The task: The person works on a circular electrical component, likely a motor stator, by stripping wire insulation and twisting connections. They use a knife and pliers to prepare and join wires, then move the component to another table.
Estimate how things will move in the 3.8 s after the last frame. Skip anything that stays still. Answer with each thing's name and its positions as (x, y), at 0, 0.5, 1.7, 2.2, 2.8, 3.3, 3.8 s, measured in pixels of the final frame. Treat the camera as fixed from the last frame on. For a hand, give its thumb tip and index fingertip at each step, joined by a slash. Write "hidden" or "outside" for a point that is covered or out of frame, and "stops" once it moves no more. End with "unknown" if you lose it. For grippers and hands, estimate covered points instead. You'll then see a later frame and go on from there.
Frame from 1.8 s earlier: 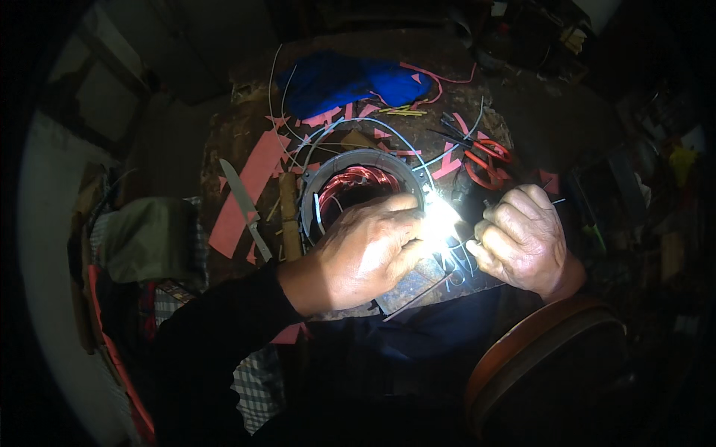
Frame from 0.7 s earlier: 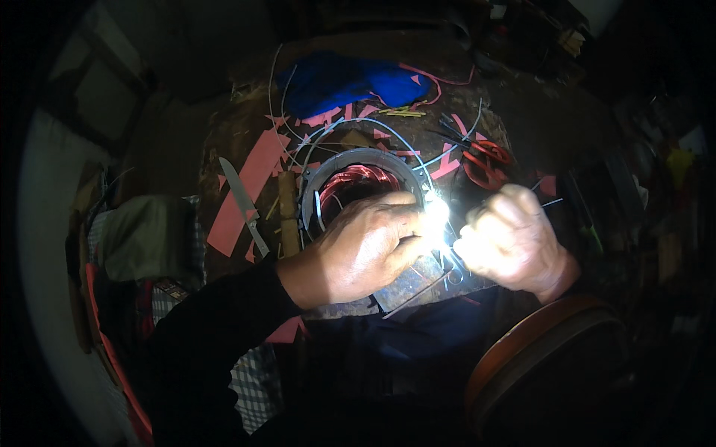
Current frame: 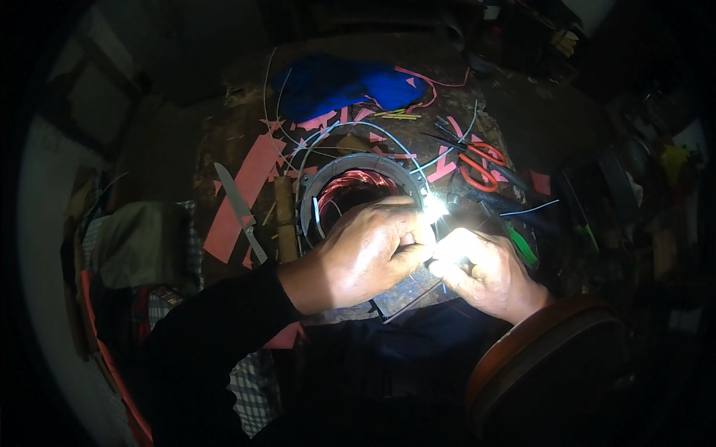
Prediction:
thin copper lead wire: (431, 253) (442, 252) (436, 234) (435, 239) (439, 250) (440, 252) (438, 230)
left hand: (425, 252)/(424, 246) (427, 253)/(423, 249) (427, 252)/(424, 246) (422, 254)/(426, 248) (422, 256)/(424, 251) (421, 255)/(426, 248) (427, 246)/(437, 231)
right hand: (441, 269)/(441, 255) (468, 232)/(457, 256) (459, 246)/(453, 233) (453, 260)/(459, 236) (451, 261)/(453, 251) (461, 261)/(463, 252) (464, 253)/(468, 232)

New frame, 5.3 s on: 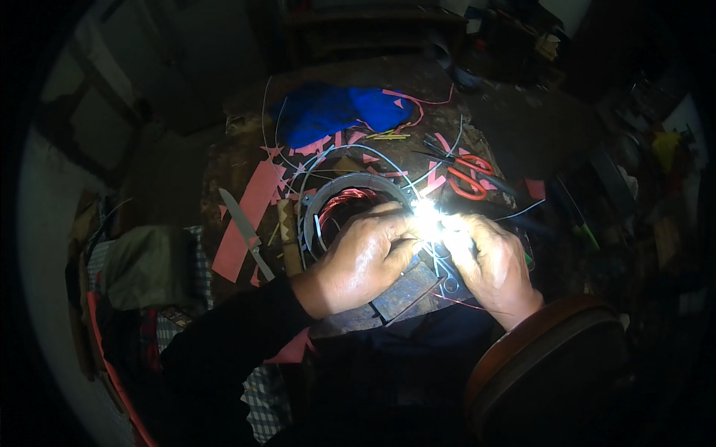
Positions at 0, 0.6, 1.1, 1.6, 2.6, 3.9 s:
thin copper lead wire: (427, 228) (432, 245) (432, 253) (438, 253) (346, 217) (379, 228)
left hand: (417, 246)/(429, 234) (424, 251)/(424, 247) (418, 255)/(422, 251) (421, 255)/(423, 248) (339, 230)/(348, 211) (360, 239)/(361, 229)
right hand: (455, 239)/(454, 227) (434, 248)/(433, 253) (438, 262)/(445, 254) (445, 259)/(447, 241) (500, 271)/(497, 255) (398, 243)/(394, 231)

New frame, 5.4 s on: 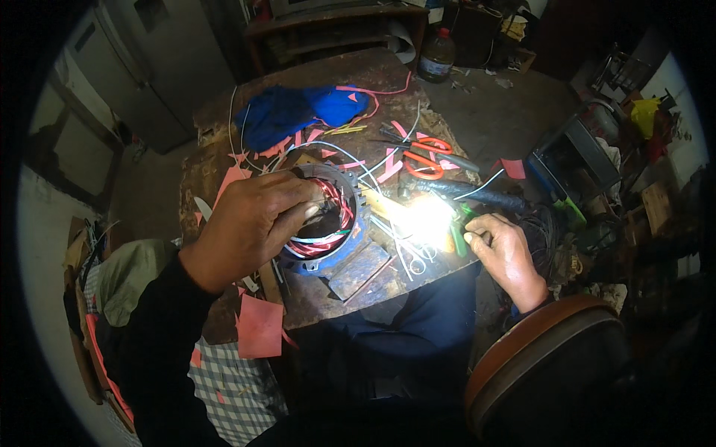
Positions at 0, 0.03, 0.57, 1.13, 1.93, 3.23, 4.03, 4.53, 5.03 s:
red-handled scissors: (416, 152) (416, 152) (418, 149) (424, 154) (369, 212) (431, 226) (343, 224) (299, 216) (294, 218)
thin copper lead wire: (324, 205) (325, 204) (333, 197) (329, 177) (338, 173) (325, 224) (306, 183) (279, 181) (282, 185)
left hand: (309, 210)/(315, 194) (308, 212)/(315, 196) (323, 201)/(328, 200) (328, 182)/(337, 180) (336, 178)/(345, 180) (303, 229)/(306, 225) (295, 185)/(301, 180) (278, 182)/(284, 175) (278, 189)/(283, 179)
right hand: (473, 238)/(474, 227) (472, 237)/(473, 226) (422, 158)/(422, 142) (437, 160)/(427, 135) (352, 221)/(377, 194) (419, 234)/(429, 209) (334, 247)/(362, 197) (294, 229)/(323, 184) (292, 226)/(319, 190)

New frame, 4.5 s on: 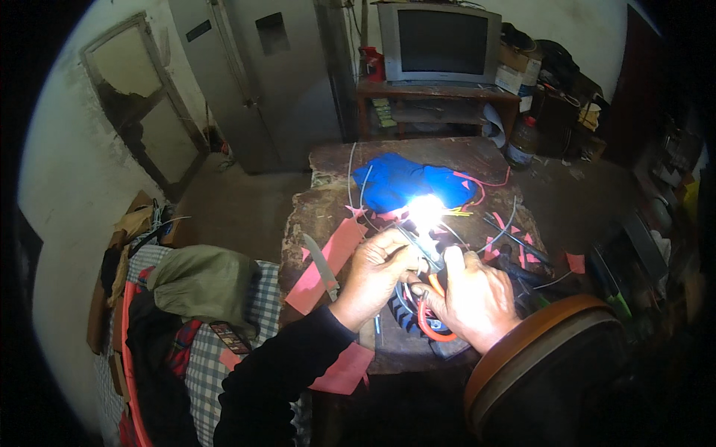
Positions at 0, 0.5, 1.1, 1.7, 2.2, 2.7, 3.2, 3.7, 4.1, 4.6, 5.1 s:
red-handled scissors: (432, 282) (426, 282) (425, 281) (425, 281) (471, 234) (467, 245) (493, 299) (479, 306) (561, 267) (537, 356) (483, 334)
thin copper lead wire: (416, 249) (416, 252) (421, 256) (422, 255) (435, 253) (445, 259) (447, 267) (449, 268) (444, 270) hidden hidden
left hand: (416, 250)/(421, 245) (413, 255)/(417, 248) (417, 260)/(422, 249) (419, 261)/(424, 251) (426, 263)/(432, 257) (437, 267)/(439, 271) (438, 275)/(445, 272) (444, 276)/(451, 270) (434, 273)/(440, 266) (415, 284)/(420, 275) (394, 292)/(402, 284)
right hand: (419, 291)/(450, 260) (415, 288)/(446, 264) (415, 279)/(442, 261) (421, 278)/(445, 263) (447, 245)/(467, 228) (453, 260)/(457, 235) (471, 326)/(491, 282) (457, 316)/(478, 288) (542, 257)/(548, 256) (524, 357)/(535, 343) (484, 337)/(490, 323)

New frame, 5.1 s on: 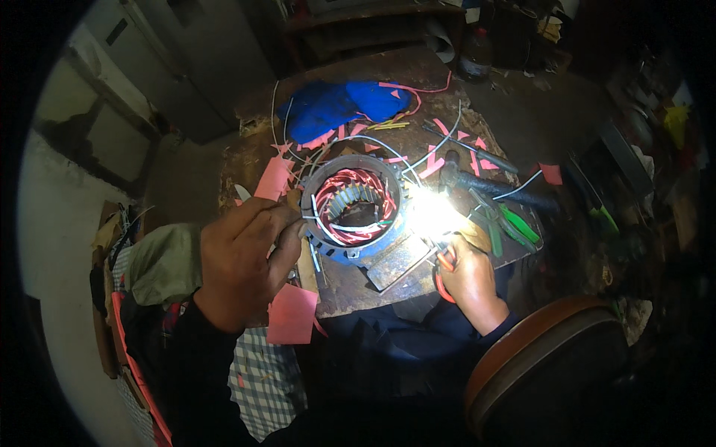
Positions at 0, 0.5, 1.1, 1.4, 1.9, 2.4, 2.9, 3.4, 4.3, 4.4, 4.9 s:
red-handled scissors: (443, 257) (435, 287) (422, 329) (410, 330) (394, 318) (354, 314) (333, 299) (324, 291) (323, 277) stops
long white insulating tube: (356, 137) (356, 137) (351, 139) (347, 141) (339, 143) (337, 169) (330, 182) (337, 166) (347, 140) stops
short white insulating sleeve: hidden hidden hidden hidden hidden hidden hidden hidden (300, 284) (325, 282) (361, 231)
left hand: (291, 224)/(292, 213) (239, 248)/(238, 240) (324, 248)/(315, 242) (320, 245)/(314, 244) (301, 246)/(305, 246) (290, 283)/(299, 279) (291, 282)/(296, 286) (285, 267)/(292, 275) (280, 287)/(287, 275) (298, 294)/(304, 282) (342, 248)/(336, 223)
right hand: (445, 261)/(449, 244) (485, 249)/(497, 229) (410, 350)/(410, 322) (398, 352)/(400, 322) (375, 337)/(393, 310) (329, 326)/(357, 310) (305, 307)/(330, 298) (300, 295)/(324, 284) (316, 296)/(313, 285) (335, 290)/(335, 279) (384, 228)/(381, 220)

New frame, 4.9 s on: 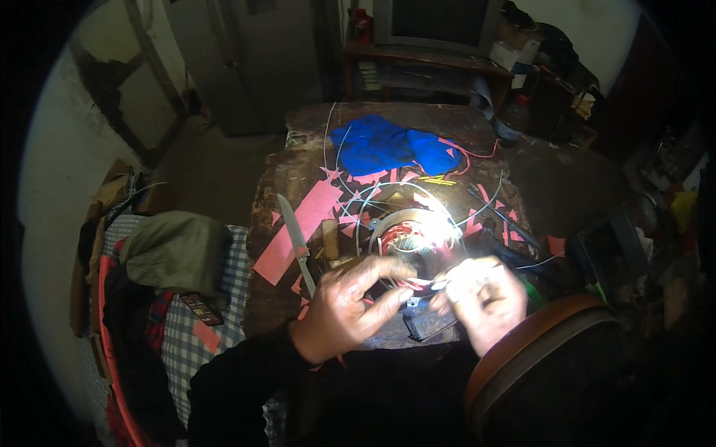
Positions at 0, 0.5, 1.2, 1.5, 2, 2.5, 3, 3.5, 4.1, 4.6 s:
short white insulating sleeve: (430, 284) (483, 233) (451, 238) (440, 241) (421, 243) (423, 247) (429, 247) (454, 257) hidden hidden
left hand: (406, 295)/(408, 272) (429, 249)/(432, 232) (422, 260)/(428, 244) (418, 266)/(426, 247) (412, 252)/(420, 234) (408, 253)/(421, 238) (412, 256)/(419, 240) (442, 261)/(444, 249) (417, 261)/(426, 253) (432, 259)/(436, 256)
right hand: (450, 286)/(450, 278) (475, 240)/(473, 226) (453, 241)/(451, 240) (442, 246)/(439, 243) (425, 246)/(431, 239) (429, 247)/(434, 239) (461, 248)/(462, 246) (472, 255)/(474, 252) (524, 305)/(526, 296) (513, 281)/(515, 273)

